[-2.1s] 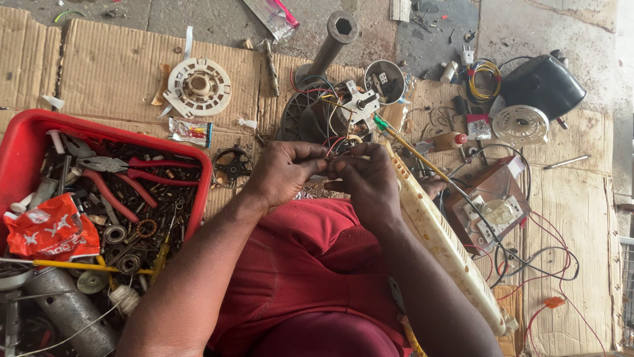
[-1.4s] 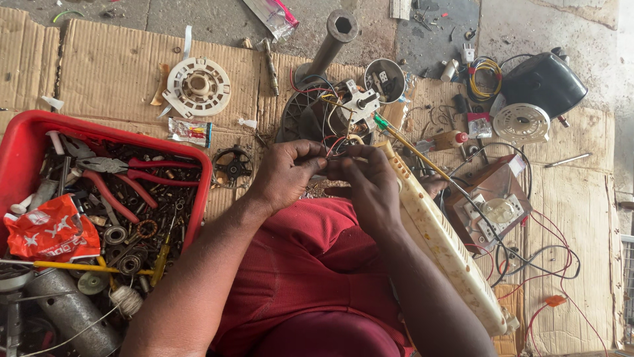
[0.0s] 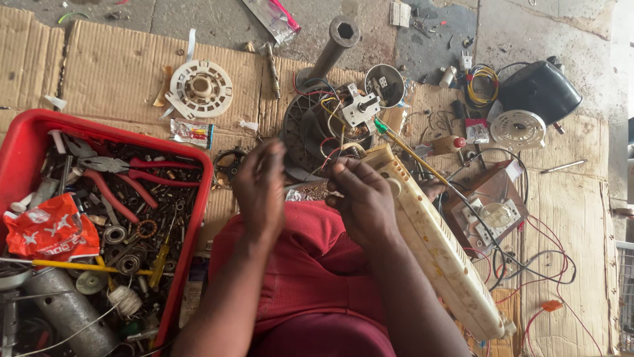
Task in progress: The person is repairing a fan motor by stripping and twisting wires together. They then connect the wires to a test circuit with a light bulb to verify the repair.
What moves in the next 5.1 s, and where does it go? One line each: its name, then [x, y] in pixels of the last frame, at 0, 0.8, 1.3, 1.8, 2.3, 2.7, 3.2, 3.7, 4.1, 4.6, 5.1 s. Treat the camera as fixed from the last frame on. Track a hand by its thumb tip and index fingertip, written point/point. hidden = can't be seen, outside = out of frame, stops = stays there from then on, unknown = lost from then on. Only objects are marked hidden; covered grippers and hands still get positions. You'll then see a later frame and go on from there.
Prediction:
left hand: [277, 150]/[279, 143] [332, 157]/[333, 153] [325, 154]/[324, 150] [324, 158]/[322, 152] [326, 159]/[323, 154] [325, 159]/[320, 137] [330, 159]/[325, 136] [325, 163]/[321, 139] stops
right hand: [342, 166]/[337, 162] [337, 160]/[333, 159] [336, 166]/[331, 161] [335, 169]/[331, 163] [336, 171]/[332, 163] [338, 168]/[338, 169] [329, 179]/[335, 170] [339, 177]/[334, 172] [335, 177]/[333, 175] [333, 178]/[338, 168] [329, 183]/[337, 169]

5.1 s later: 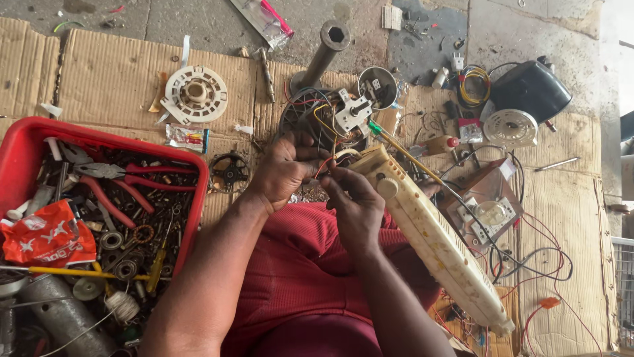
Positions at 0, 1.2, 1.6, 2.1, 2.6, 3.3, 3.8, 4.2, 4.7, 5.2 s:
bunch of thin coloured motor wires: [323, 164] [331, 153] [329, 155] [324, 150] stops
left hand: [321, 162]/[317, 144] [325, 151]/[314, 138] [325, 151]/[315, 144] [292, 105]/[291, 105] [291, 110]/[279, 106] [281, 125]/[275, 120] [283, 130]/[279, 118] [280, 127]/[272, 118] [282, 117]/[276, 107] [288, 121]/[286, 106]
right hand: [325, 184]/[332, 170] [344, 189]/[344, 181] [335, 172]/[333, 166] [347, 171]/[342, 183] [308, 185]/[305, 182] [305, 189]/[302, 194] [304, 189]/[304, 197] [305, 193]/[304, 197] [302, 196]/[304, 202] [304, 199]/[302, 199]

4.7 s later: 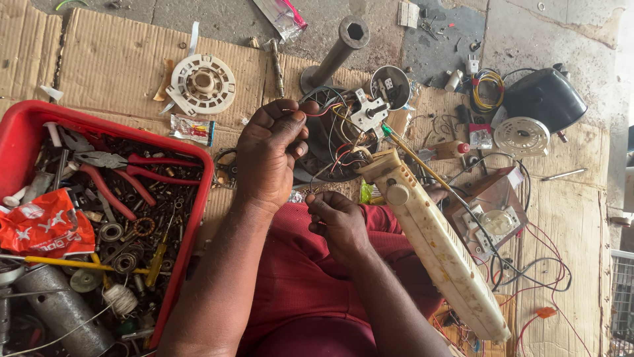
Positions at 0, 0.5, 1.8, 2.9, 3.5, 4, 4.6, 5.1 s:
bunch of thin coloured motor wires: [335, 153] [336, 152] [359, 148] [363, 148] [368, 149] [371, 154] stops
left hand: [299, 117]/[293, 106] [304, 122]/[303, 106] [348, 158]/[354, 150] [353, 156]/[360, 143] [359, 156]/[365, 135] [361, 158]/[354, 134] [356, 156]/[348, 137] [355, 158]/[350, 140]
right hand: [311, 197]/[312, 203] [313, 201]/[311, 201] [358, 163]/[352, 157] [362, 161]/[360, 153] [371, 166]/[360, 166] [368, 180]/[383, 161] [373, 173]/[362, 174] [366, 172]/[360, 170]

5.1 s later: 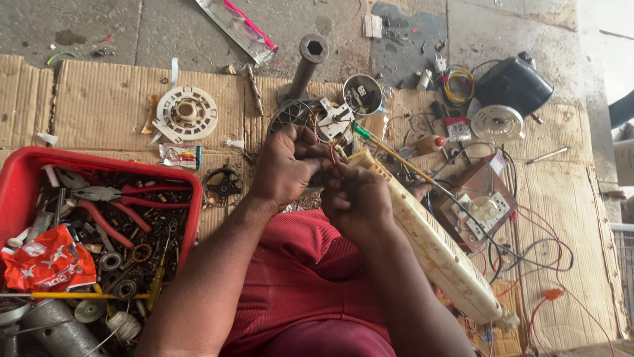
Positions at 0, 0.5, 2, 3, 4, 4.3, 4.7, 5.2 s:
bunch of thin coloured motor wires: [335, 154] [337, 154] [316, 150] [302, 154] [319, 158] [314, 156] [288, 166] [294, 164]
left hand: [325, 159]/[318, 142] [330, 158]/[322, 144] [290, 203]/[296, 187] [272, 181]/[271, 176] [304, 168]/[311, 160] [300, 167]/[308, 160] [273, 174]/[278, 166] [276, 172]/[281, 164]
right hand: [338, 171]/[334, 170] [342, 166]/[333, 166] [285, 167]/[276, 145] [286, 163]/[283, 162] [316, 174]/[311, 164] [309, 174]/[303, 168] [287, 177]/[282, 176] [297, 181]/[307, 164]

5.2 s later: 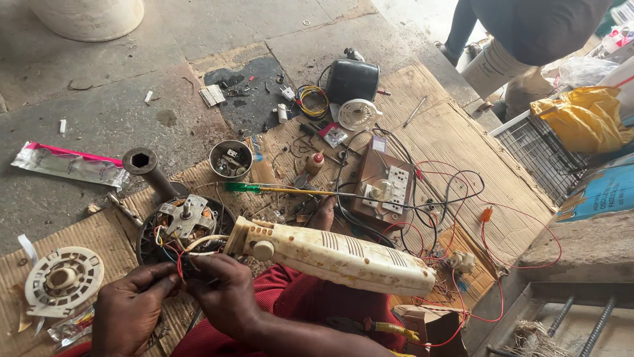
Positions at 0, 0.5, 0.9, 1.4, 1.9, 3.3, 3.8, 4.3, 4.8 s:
cream plastic fan column housing: [332, 257] [332, 257] [332, 257] [332, 257] [332, 257] [321, 240] [321, 257] stops
bunch of thin coloured motor wires: [180, 264] [181, 267] [179, 269] [181, 272] [193, 250] [168, 248] stops
left hand: [174, 277]/[177, 265] [173, 281]/[175, 269] [173, 284]/[176, 272] [177, 280]/[179, 268] [187, 261]/[189, 253] [138, 268]/[134, 265] [111, 288]/[110, 288] [152, 323]/[145, 314] [175, 313]/[167, 305]
right hand: [188, 281]/[189, 259] [182, 274]/[177, 280] [188, 281]/[191, 279] [195, 280]/[197, 275] [202, 272]/[202, 258] [400, 279]/[391, 230] [411, 259]/[408, 256] [294, 184]/[295, 182] [398, 210]/[403, 202]

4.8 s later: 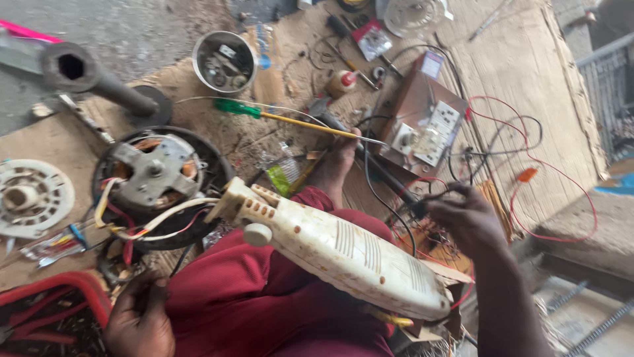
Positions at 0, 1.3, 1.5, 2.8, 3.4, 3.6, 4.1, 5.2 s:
cream plastic fan column housing: [335, 253] [335, 253] [335, 253] [339, 246] [345, 260] [328, 290] [319, 296] [300, 278]
fan motor with metal bracket: [154, 174] [154, 174] [154, 174] hidden [145, 227] [132, 246] [126, 215] [126, 215]
black power plug with cord: [421, 209] [451, 123] [450, 126] [444, 165] [444, 165] [444, 165] [444, 165] [414, 110]
left hand: [162, 285]/[152, 276] [157, 290]/[151, 284] [162, 287]/[159, 280] [362, 298]/[373, 308] [392, 341]/[390, 324] outside/[373, 331] outside/[358, 333] [356, 327]/[340, 279]
right hand: [435, 199]/[442, 185] [460, 116]/[472, 117] [458, 117]/[467, 123] [436, 323]/[410, 256] [441, 350]/[425, 266] outside/[394, 292] outside/[385, 296] [355, 85]/[356, 85]

